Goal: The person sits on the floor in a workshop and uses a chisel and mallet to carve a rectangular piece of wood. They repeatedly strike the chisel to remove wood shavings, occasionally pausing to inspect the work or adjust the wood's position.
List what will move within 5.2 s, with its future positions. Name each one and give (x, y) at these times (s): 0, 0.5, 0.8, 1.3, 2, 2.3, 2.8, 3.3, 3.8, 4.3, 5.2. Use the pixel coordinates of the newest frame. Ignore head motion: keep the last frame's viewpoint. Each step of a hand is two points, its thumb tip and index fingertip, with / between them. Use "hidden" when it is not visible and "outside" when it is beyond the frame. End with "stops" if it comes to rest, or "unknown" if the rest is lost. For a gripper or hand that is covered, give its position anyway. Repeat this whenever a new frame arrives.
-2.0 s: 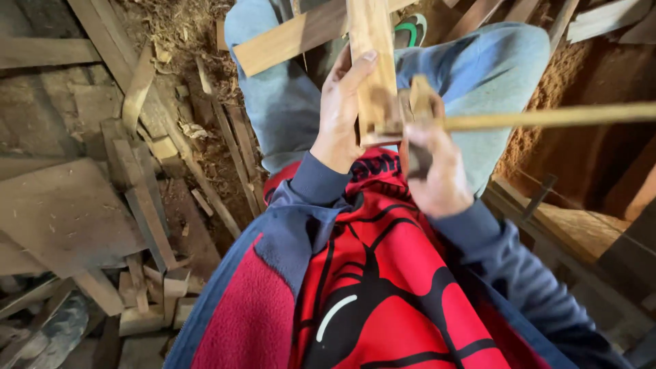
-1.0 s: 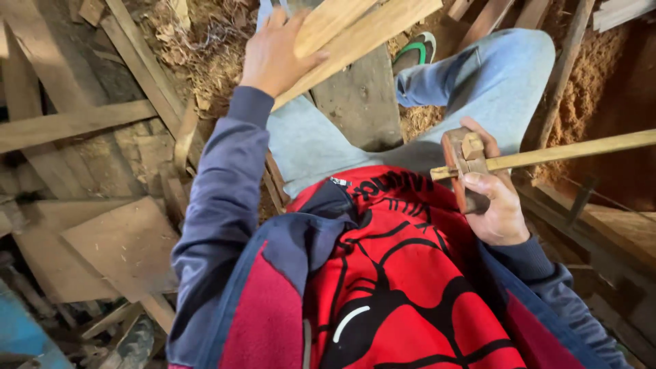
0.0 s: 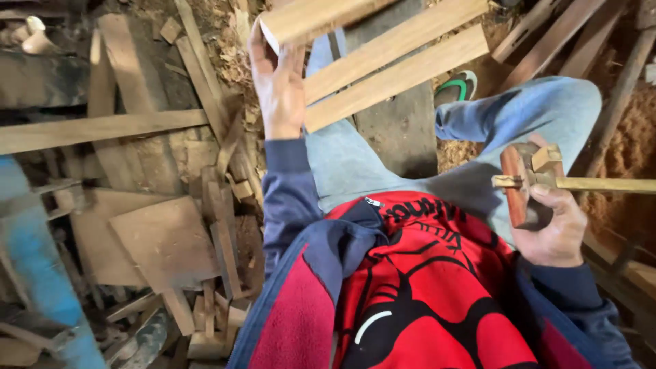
wooden marking gauge with long beam: (543, 183) (530, 187) (522, 179) outside outside outside outside (482, 194) (459, 224) (465, 211) (508, 216)
light wooden slat with mortises: (328, 12) (360, 62) (375, 81) (509, 148) (564, 210) (545, 207) (513, 193) (386, 152) (391, 170) (395, 158) (415, 78)
left hand: (294, 47)/(265, 21) (266, 111)/(250, 87) (350, 130)/(348, 113) (485, 178)/(476, 125) (495, 251)/(478, 190) (491, 243)/(475, 186) (483, 219)/(464, 174) (401, 116)/(431, 121) (406, 119)/(439, 121) (412, 116)/(418, 108) (388, 90)/(385, 61)
right hand: (540, 193)/(536, 139) (527, 196)/(521, 142) (513, 190)/(512, 139) (652, 97)/(646, 85) (617, 160)/(602, 157) outside/(640, 144) outside (475, 184)/(455, 155) (441, 234)/(449, 182) (440, 216)/(449, 170) (498, 230)/(492, 170)

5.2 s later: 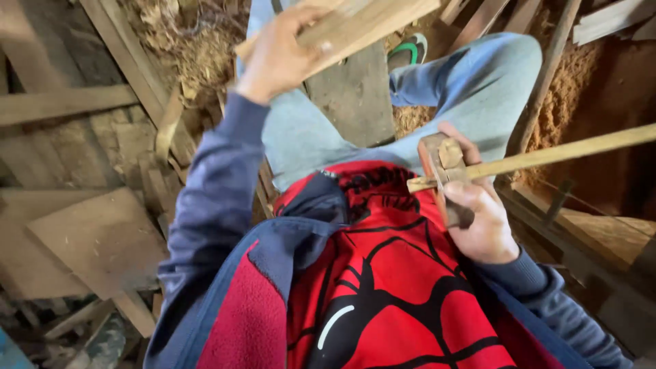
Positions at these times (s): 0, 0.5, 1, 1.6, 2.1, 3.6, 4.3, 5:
wooden marking gauge with long beam: (461, 174) (484, 156) (478, 147) (470, 140) (480, 148) (646, 40) (631, 74) (470, 100)
light wooden slat with mortises: (359, 23) outside stops
light wooden slat with mortises: outside outside outside hidden hidden (444, 138) (458, 131) (360, 42)
left hand: (334, 47)/(328, 14) outside outside outside (96, 68)/(196, 39) (409, 216)/(396, 167) (414, 225)/(389, 194) (367, 56)/(392, 57)
right hand: (453, 189)/(444, 129) (474, 164)/(466, 114) (460, 163)/(455, 150) (448, 172)/(467, 155) (483, 155)/(473, 106) (599, 40)/outside (593, 94)/(570, 84) (478, 88)/(458, 52)

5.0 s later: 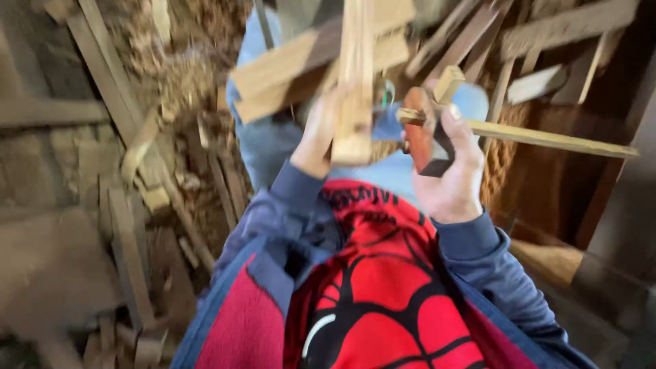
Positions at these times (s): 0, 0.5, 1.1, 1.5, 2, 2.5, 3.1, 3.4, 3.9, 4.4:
wooden marking gauge with long beam: (443, 121) (399, 143) (392, 119) (399, 117) (444, 174) (441, 155) (444, 151) (450, 139) (463, 140) (471, 177)
light wooden slat with mortises: (305, 53) (305, 53) (305, 53) (305, 53) (305, 53) (356, 70) (350, 44) (320, 36) stops
light wooden slat with mortises: (356, 72) (355, 104) (349, 100) (354, 102) (341, 74) (338, 27) outside outside stops
light wooden slat with mortises: outside outside outside outside outside outside outside outside outside (358, 135)
left hand: (358, 86)/(376, 91) (361, 83)/(360, 77) (355, 87)/(356, 85) (358, 87)/(360, 82) (325, 111)/(308, 90) (306, 110)/(315, 53) (335, 82)/(331, 22) outside outside (376, 111)/(359, 103)
right hand: (449, 110)/(432, 85) (393, 130)/(388, 119) (371, 137)/(366, 122) (377, 122)/(384, 90) (437, 177)/(439, 137) (434, 153)/(435, 119) (441, 150)/(438, 121) (447, 138)/(444, 106) (463, 141)/(460, 106) (466, 161)/(457, 149)

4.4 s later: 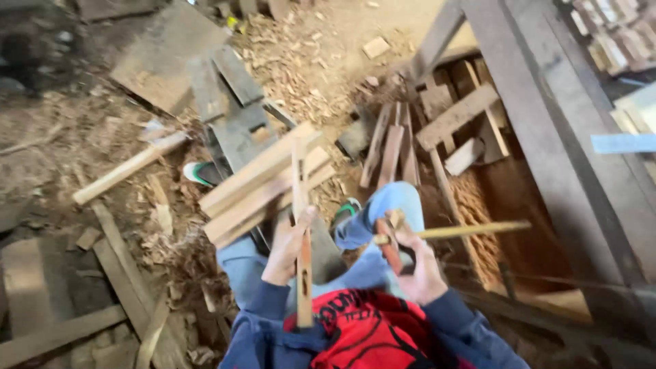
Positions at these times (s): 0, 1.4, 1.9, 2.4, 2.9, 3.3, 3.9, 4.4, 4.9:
wooden marking gauge with long beam: (408, 236) (348, 189) (349, 181) (346, 177) (384, 269) (372, 284) (368, 284) (382, 301) (423, 229)
light wooden slat with mortises: (302, 236) (317, 243) (321, 244) (315, 252) (323, 253) (336, 236) (336, 244) (336, 240) (278, 197)
left hand: (316, 215)/(305, 214) (314, 229)/(318, 231) (316, 228)/(321, 230) (315, 253)/(321, 251) (328, 252)/(330, 247) (335, 242)/(338, 239) (328, 243)/(332, 238) (328, 240)/(333, 237) (298, 209)/(272, 175)
right hand: (396, 225)/(389, 219) (342, 187)/(341, 189) (341, 177)/(339, 179) (338, 172)/(336, 174) (364, 265)/(370, 243) (351, 280)/(361, 260) (353, 284)/(356, 262) (371, 304)/(366, 299) (419, 231)/(409, 205)

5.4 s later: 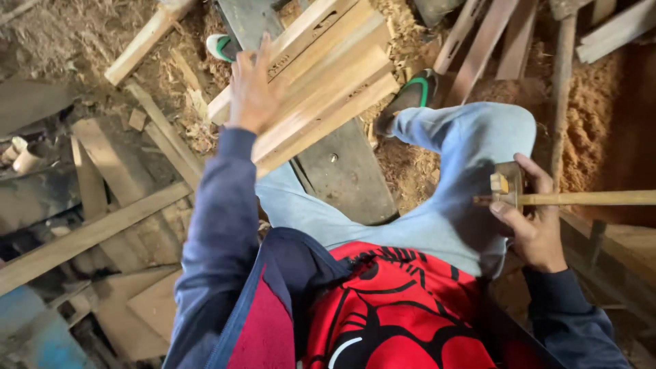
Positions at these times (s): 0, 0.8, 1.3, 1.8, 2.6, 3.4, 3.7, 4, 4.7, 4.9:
wooden marking gauge with long beam: (515, 199) (423, 145) (323, 130) (365, 90) (271, 214) (243, 328) (288, 271) (392, 264) (429, 292) (425, 305)
light wooden slat with mortises: (285, 53) (233, 17) (233, 17) (233, 17) (233, 17) hidden hidden hidden hidden hidden
reddish wooden slat with mortises: (484, 46) (484, 46) (484, 46) (482, 46) (590, 64) (344, 197) (321, 152) (300, 196) (318, 171) (316, 182)
pale yellowish wooden slat: hidden hidden hidden hidden (554, 36) (270, 210) (269, 162) (273, 290) stops
left hand: (292, 81)/(271, 38) (414, 122)/(400, 80) (323, 127)/(341, 150) (373, 88)/(381, 112) (255, 217)/(288, 228) (235, 328)/(260, 328) (282, 268)/(299, 262) (390, 274)/(383, 263) (336, 218)/(328, 188) (326, 227)/(318, 192)
right hand: (495, 207)/(519, 158) (392, 175)/(401, 143) (469, 52)/(467, 56) (471, 61)/(498, 54) (578, 81)/(588, 91) (346, 198)/(359, 170) (331, 175)/(348, 161) (386, 310)/(366, 251) (414, 298)/(409, 265) (416, 334)/(407, 265)

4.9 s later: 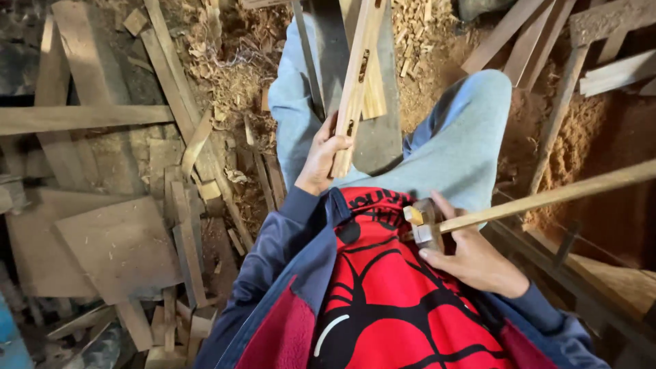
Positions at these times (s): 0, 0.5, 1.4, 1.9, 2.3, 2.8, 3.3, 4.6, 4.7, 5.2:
wooden marking gauge with long beam: (436, 230) (465, 223) (397, 13) (387, 3) outside (415, 209) (418, 187) (367, 30) (376, 26) (517, 75)
reddish wooden slat with mortises: (359, 80) (352, 95) (334, 97) (329, 90) (335, 101) (373, 140) (376, 150) outside outside outside
pale yellowish wooden slat: (371, 72) (371, 72) (371, 72) (371, 72) (371, 72) (371, 72) (371, 72) outside (366, 1) (469, 44)
left hand: (349, 139)/(347, 105) (363, 158)/(335, 123) (355, 164)/(339, 132) (351, 162)/(337, 132) (352, 165)/(350, 149) (369, 150)/(380, 149) (374, 153)/(383, 159) outside outside outside
right hand: (419, 257)/(425, 189) (454, 235)/(450, 177) (383, 11)/(381, 12) (370, 3)/(372, 12) outside (391, 211)/(414, 177) (396, 200)/(409, 157) (357, 38)/(372, 50) (349, 40)/(383, 61) (450, 93)/(451, 92)

